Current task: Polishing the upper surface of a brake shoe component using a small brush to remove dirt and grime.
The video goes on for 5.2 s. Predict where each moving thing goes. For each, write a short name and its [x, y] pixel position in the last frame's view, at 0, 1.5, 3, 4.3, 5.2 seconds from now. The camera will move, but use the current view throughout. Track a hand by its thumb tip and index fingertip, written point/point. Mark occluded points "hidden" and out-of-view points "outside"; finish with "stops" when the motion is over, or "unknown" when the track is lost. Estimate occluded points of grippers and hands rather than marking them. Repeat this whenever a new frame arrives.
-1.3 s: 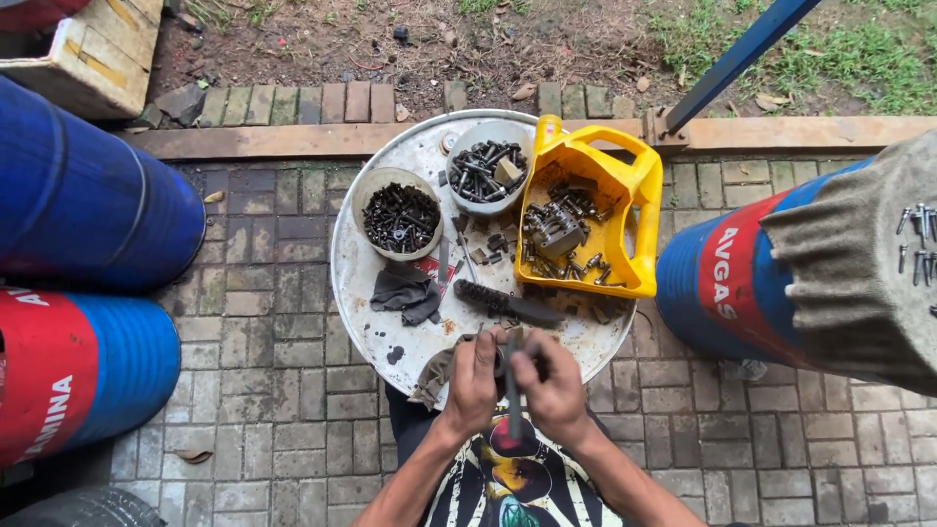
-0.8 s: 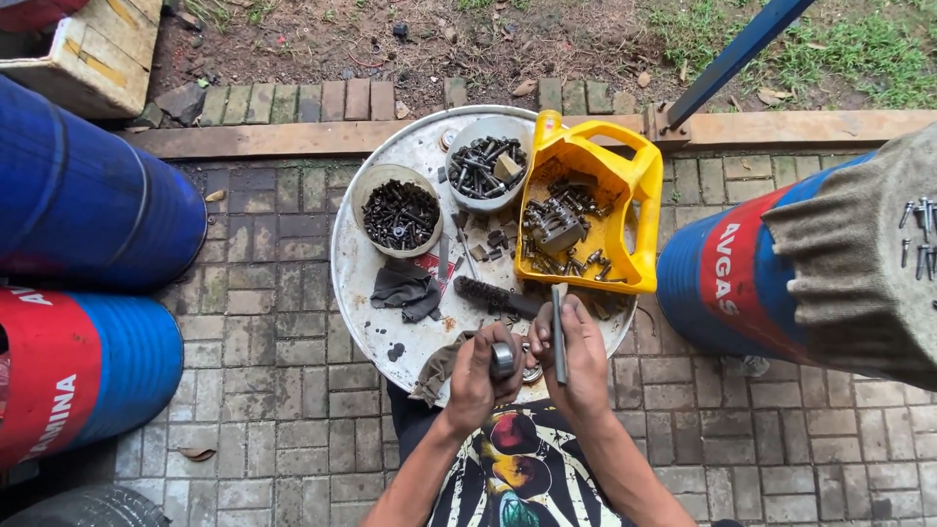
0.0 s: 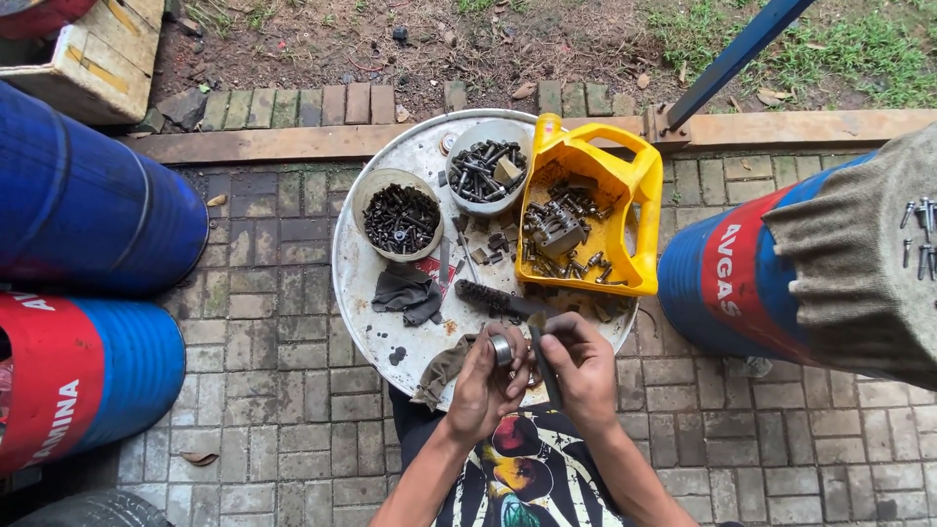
shiny metal ring: [499, 350] [496, 351] [513, 376] [437, 347] [456, 347]
flat grey metal file: [546, 366] [521, 368] [560, 334] [481, 321] hidden
dirty brown-grey rag: [438, 375] [438, 375] [438, 375] [471, 355] [471, 341]
left hand: [487, 340]/[508, 348] [474, 336]/[511, 352] [507, 379]/[518, 386] [448, 349]/[444, 354] [474, 355]/[480, 339]
right hand: [542, 344]/[542, 336] [530, 335]/[526, 330] [561, 304]/[555, 287] [490, 364]/[486, 343] [471, 345]/[461, 322]

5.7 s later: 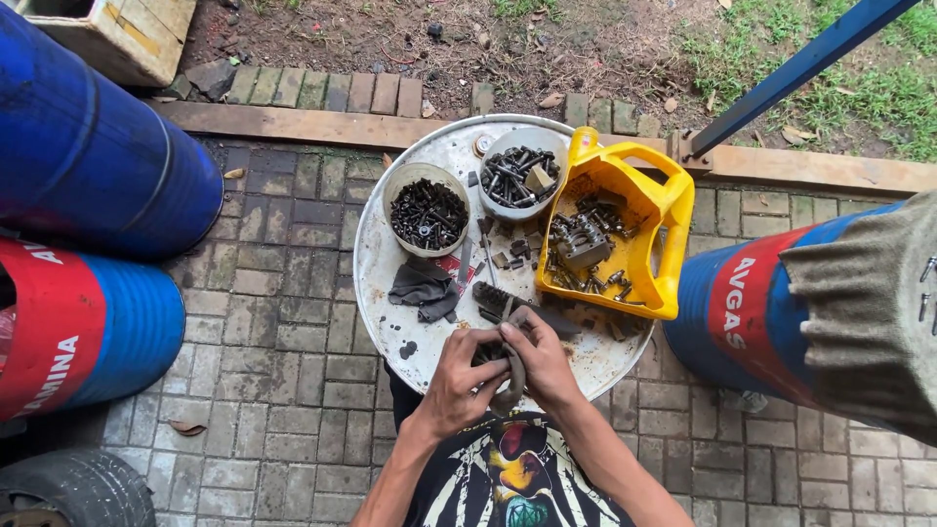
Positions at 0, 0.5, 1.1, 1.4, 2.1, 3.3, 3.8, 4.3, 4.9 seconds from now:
shiny metal ring: [490, 353] hidden hidden hidden hidden hidden hidden [501, 366] [523, 369]
dirty brown-grey rag: [505, 360] [499, 350] [526, 354] [520, 361] [511, 361] [508, 351] [513, 356] [521, 347] [521, 347]
left hand: [503, 375]/[511, 368] [500, 368]/[500, 360] [508, 386]/[505, 345] [528, 386]/[521, 343] [527, 373]/[519, 331] [514, 367]/[509, 339] [509, 380]/[508, 345] [526, 384]/[510, 360] [523, 382]/[524, 354]
right hand: [506, 328]/[504, 334] [506, 338]/[493, 339] [550, 312]/[522, 309] [537, 319]/[503, 315] [524, 326]/[486, 324] [509, 339]/[501, 332] [509, 339]/[503, 322] [509, 340]/[510, 333] [534, 318]/[518, 327]

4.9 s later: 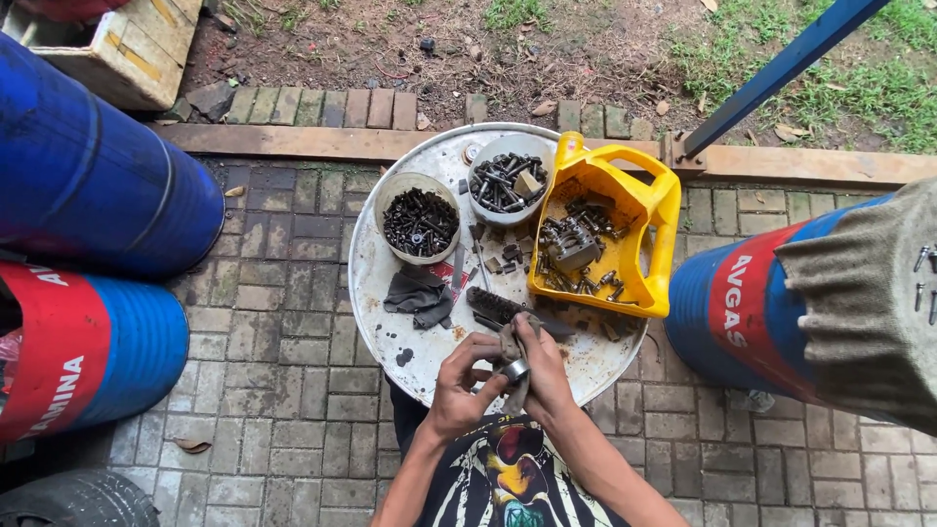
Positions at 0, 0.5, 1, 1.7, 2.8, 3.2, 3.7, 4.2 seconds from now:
shiny metal ring: [514, 370] [502, 359] [479, 377] hidden [428, 458] [489, 522] [505, 495] [695, 520]
dirty brown-grey rag: [511, 348] [514, 354] [503, 364] [495, 383] [471, 341] stops
left hand: [511, 382]/[512, 354] [503, 361]/[498, 343] [486, 369]/[491, 356] [485, 394]/[461, 369] [432, 454]/[440, 471] [482, 516]/outside [488, 483]/[484, 498] [660, 502]/[659, 514]
right hand: [524, 320]/[509, 329] [524, 321]/[515, 326] [510, 330]/[501, 346] [479, 380]/[489, 409] [483, 477]/[476, 447] outside outside/[510, 516] outside

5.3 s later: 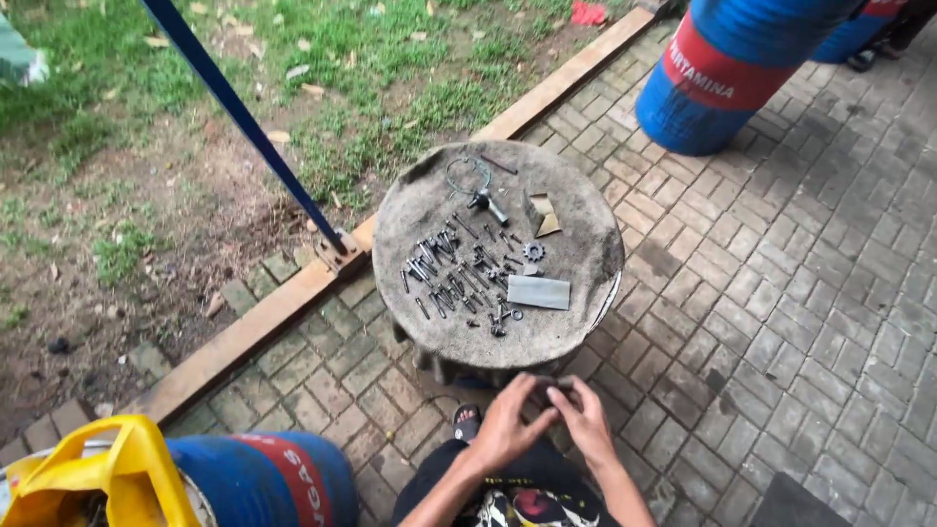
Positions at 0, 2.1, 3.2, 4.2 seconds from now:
left hand: [555, 411]/[550, 382] [304, 523]/[282, 518] outside outside
right hand: [552, 396]/[551, 388] [525, 299]/[521, 294] outside outside

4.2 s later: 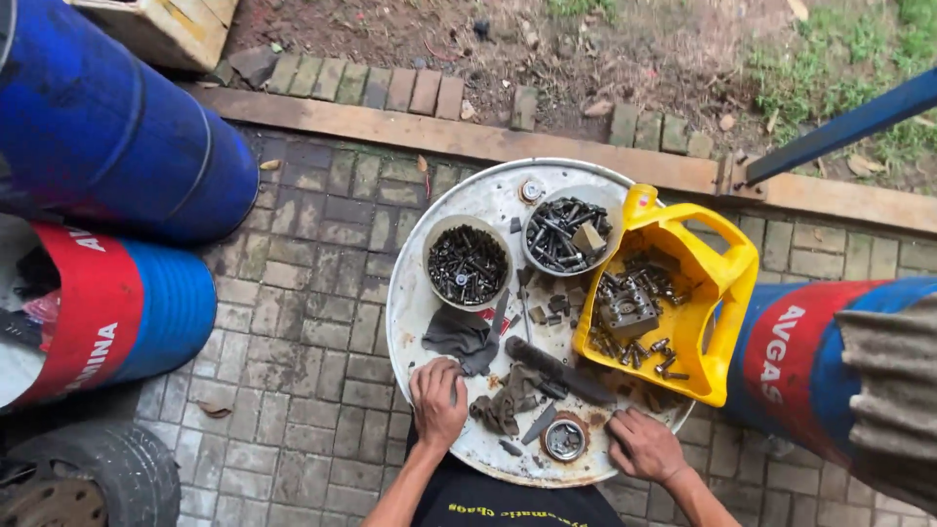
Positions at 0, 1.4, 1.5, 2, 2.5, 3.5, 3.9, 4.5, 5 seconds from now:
black wire brush: [558, 372] [558, 372] [558, 372] [558, 372] [579, 385] [579, 391] [600, 359] [616, 401] [608, 431]
small dark bolt: hidden hidden hidden [482, 294] [538, 426] [534, 452] [492, 412] [517, 447] [484, 477]
left hand: [462, 382]/[461, 374] [472, 283]/[476, 270] [467, 285]/[469, 282] [482, 303]/[476, 290] [555, 454]/[543, 410] [535, 467]/[531, 431] [488, 429]/[495, 408] [521, 455]/[536, 443] [501, 486]/[511, 466]
right hand: [614, 443]/[614, 429] [626, 454]/[624, 442] [627, 455]/[626, 445] [626, 456]/[627, 447] [625, 423]/[623, 414] [601, 428]/[599, 433] [640, 403]/[617, 423] [644, 445]/[608, 440] [610, 500]/[580, 462]

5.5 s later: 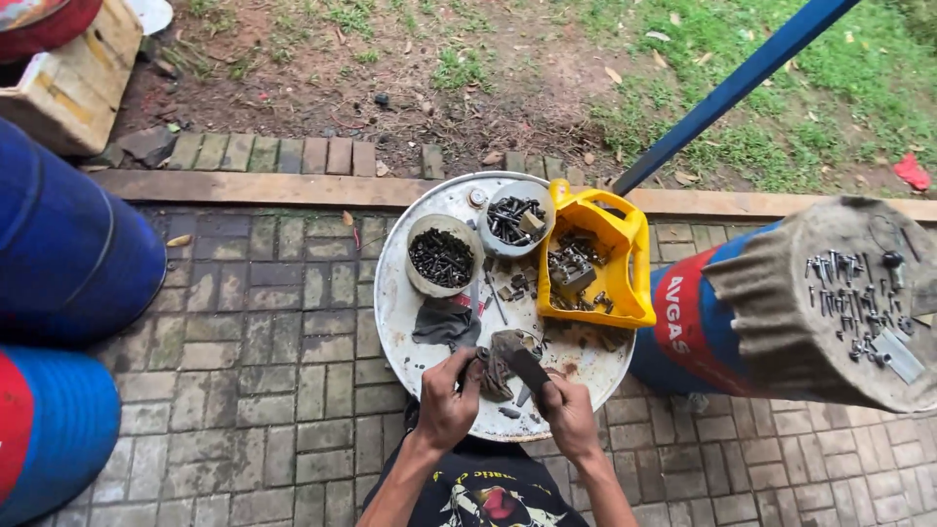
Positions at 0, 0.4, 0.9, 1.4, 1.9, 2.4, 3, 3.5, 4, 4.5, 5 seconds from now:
black wire brush: [533, 375] [518, 379] [536, 362] [542, 358] [539, 366] [530, 365] [536, 367] [520, 348] [531, 355] [538, 365] [532, 371]
small dark bolt: [467, 367] [479, 379] [489, 360] [484, 350] [490, 344] [485, 342] [493, 344] [495, 348] [498, 350] [487, 345] [489, 353]
left hand: [491, 366]/[489, 365] [498, 372]/[504, 367] [504, 359]/[507, 353] [504, 345]/[502, 345] [510, 341]/[510, 341] [503, 345]/[505, 345] [508, 345]/[511, 347] [512, 344]/[516, 344] [515, 347]/[517, 349] [504, 346]/[505, 348] [508, 354]/[510, 356]
right hand: [548, 390]/[543, 418] [545, 396]/[518, 407] [558, 377]/[527, 383] [558, 372]/[540, 396] [551, 375]/[544, 402] [542, 380]/[537, 402] [547, 377]/[531, 395] [542, 364]/[515, 378] [551, 370]/[530, 391] [553, 379]/[537, 406] [545, 385]/[533, 415]

